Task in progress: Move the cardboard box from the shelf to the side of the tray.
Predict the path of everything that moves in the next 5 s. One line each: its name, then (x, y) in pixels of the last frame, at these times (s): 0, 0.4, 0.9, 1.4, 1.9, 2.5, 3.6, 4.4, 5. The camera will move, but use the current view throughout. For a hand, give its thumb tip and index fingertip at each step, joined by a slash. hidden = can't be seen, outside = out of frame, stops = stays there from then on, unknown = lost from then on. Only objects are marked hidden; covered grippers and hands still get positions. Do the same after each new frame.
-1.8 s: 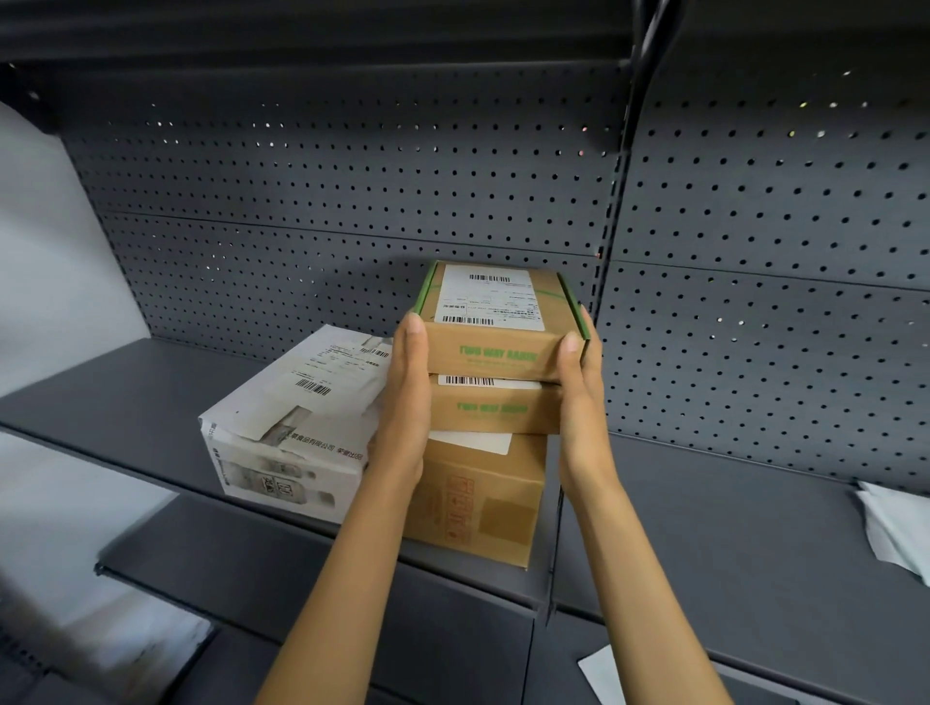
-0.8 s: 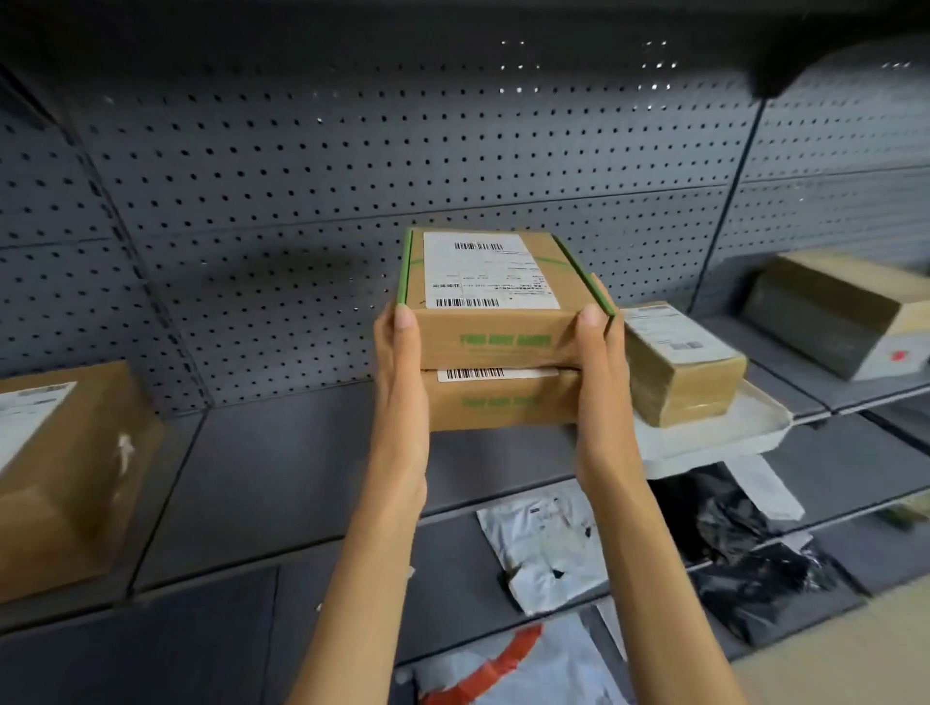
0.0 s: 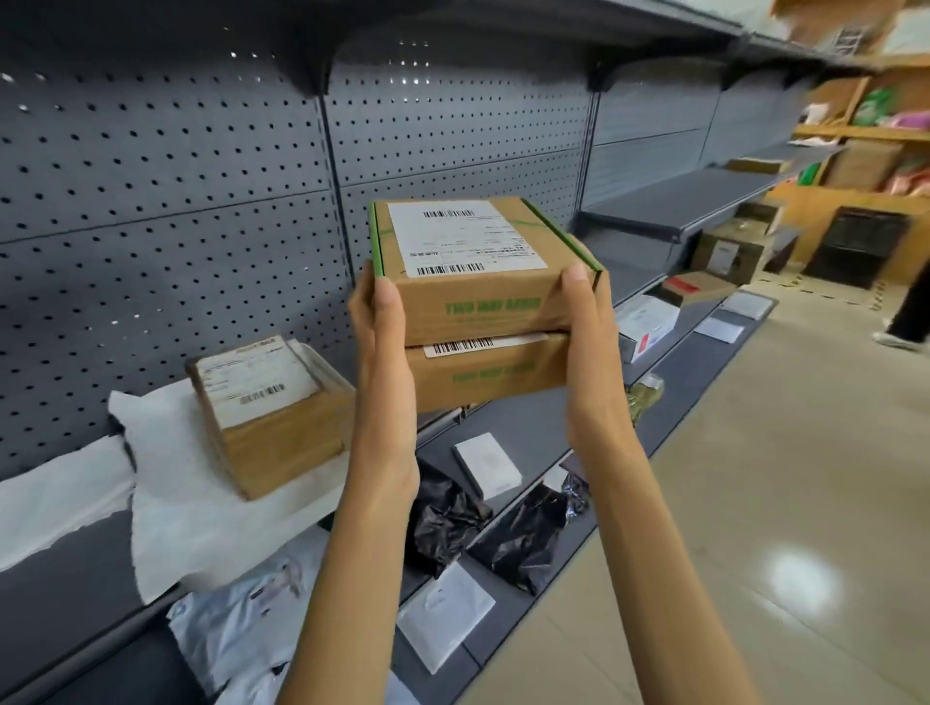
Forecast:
stack of two green-trimmed cardboard boxes: (477, 298) (556, 217) (578, 186) (565, 199) (547, 229) (537, 231) (520, 221) stops
left hand: (383, 274)/(390, 252) (515, 187)/(502, 180) (563, 163)/(537, 154) (575, 167)/(558, 187) (543, 201)/(532, 220) (534, 211)/(525, 225) (420, 245)/(421, 237) unknown
right hand: (575, 261)/(560, 238) (637, 182)/(618, 174) (636, 159)/(618, 158) (613, 171)/(596, 181) (603, 197)/(584, 200) (589, 204)/(575, 198) (504, 196)/(512, 224) unknown

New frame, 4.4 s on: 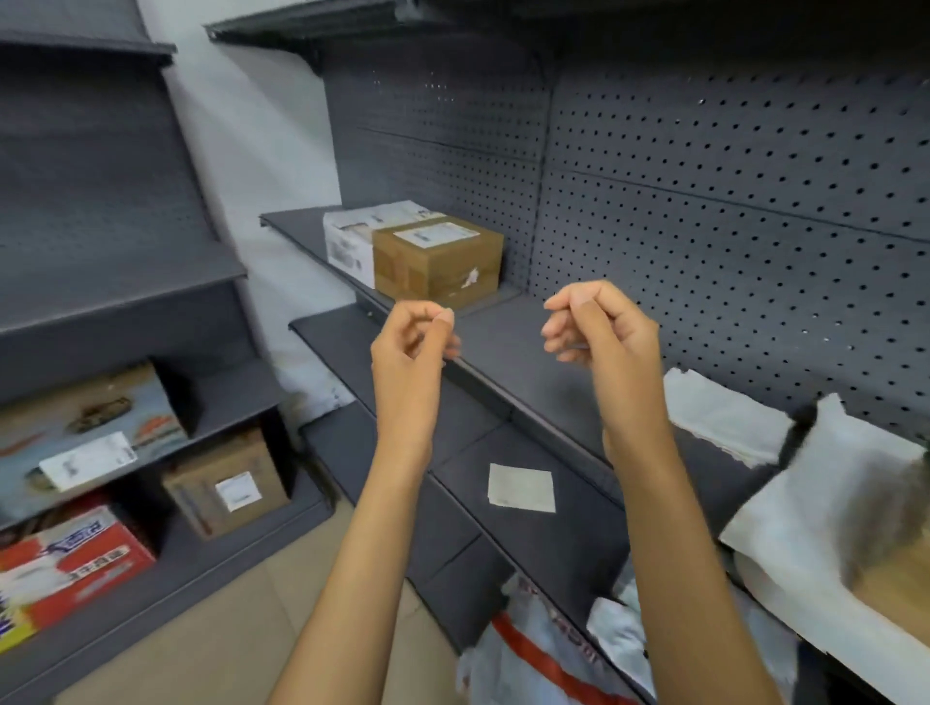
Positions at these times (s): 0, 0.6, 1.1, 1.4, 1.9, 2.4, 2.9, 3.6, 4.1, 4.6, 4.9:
brown cardboard box with white label: (437, 262) (437, 262) (429, 264) (439, 269) (454, 228) (492, 241) (605, 307) hidden hidden hidden hidden
left hand: (444, 311)/(450, 322) (375, 220)/(378, 215) (393, 208)/(400, 208) (410, 225)/(417, 215) (415, 194)/(427, 181) (458, 192)/(474, 184) (572, 207)/(601, 211) unknown
right hand: (577, 300)/(550, 314) (454, 209)/(447, 206) (447, 233)/(462, 215) (449, 241)/(480, 243) (460, 207)/(504, 194) (509, 222)/(546, 208) (676, 295)/(701, 287) unknown

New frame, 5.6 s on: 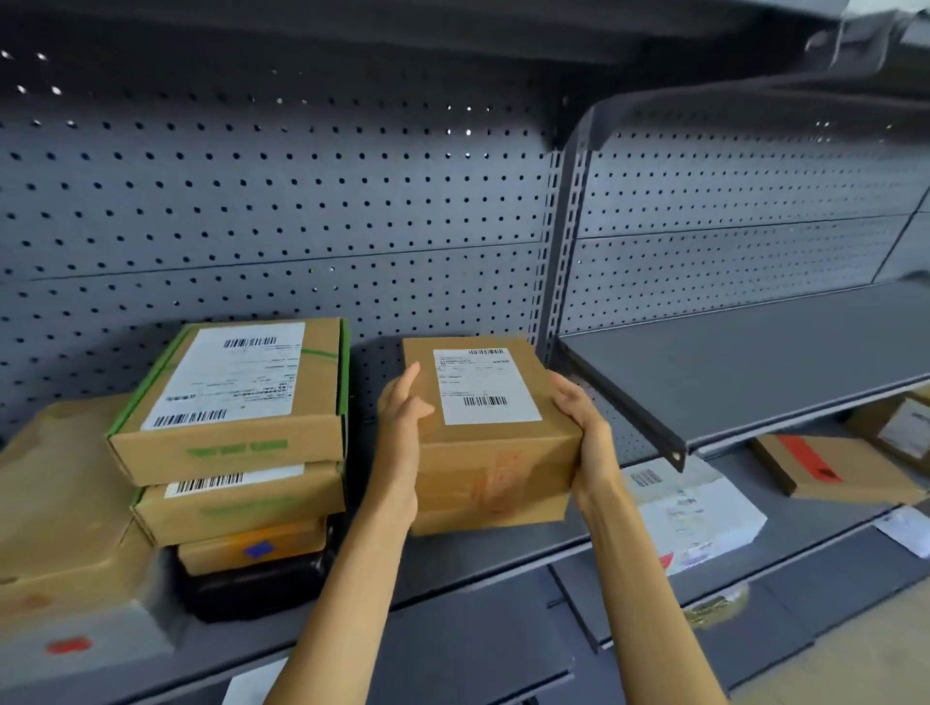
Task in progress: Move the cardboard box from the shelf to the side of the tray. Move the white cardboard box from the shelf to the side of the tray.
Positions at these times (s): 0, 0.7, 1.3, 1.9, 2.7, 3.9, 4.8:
brown cardboard box with white label: (487, 429) (488, 440) (450, 478) stops
left hand: (426, 408)/(420, 359) (431, 424)/(453, 406) outside unknown
right hand: (556, 399)/(541, 378) (552, 394)/(543, 375) (51, 494)/outside unknown

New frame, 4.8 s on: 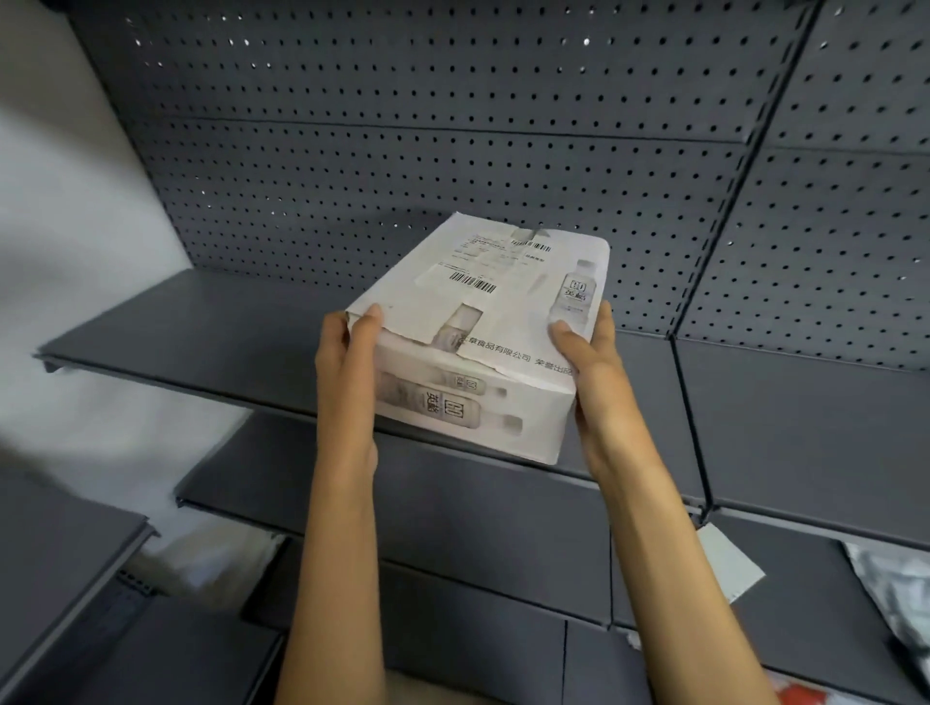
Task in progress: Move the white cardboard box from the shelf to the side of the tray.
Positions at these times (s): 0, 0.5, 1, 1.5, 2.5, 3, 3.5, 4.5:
white cardboard box with bottle print: (482, 331) (681, 439) outside hidden hidden hidden hidden hidden
left hand: (376, 309)/(385, 316) (578, 391)/(576, 412) outside unknown
right hand: (551, 330)/(581, 289) (855, 502)/(872, 431) unknown

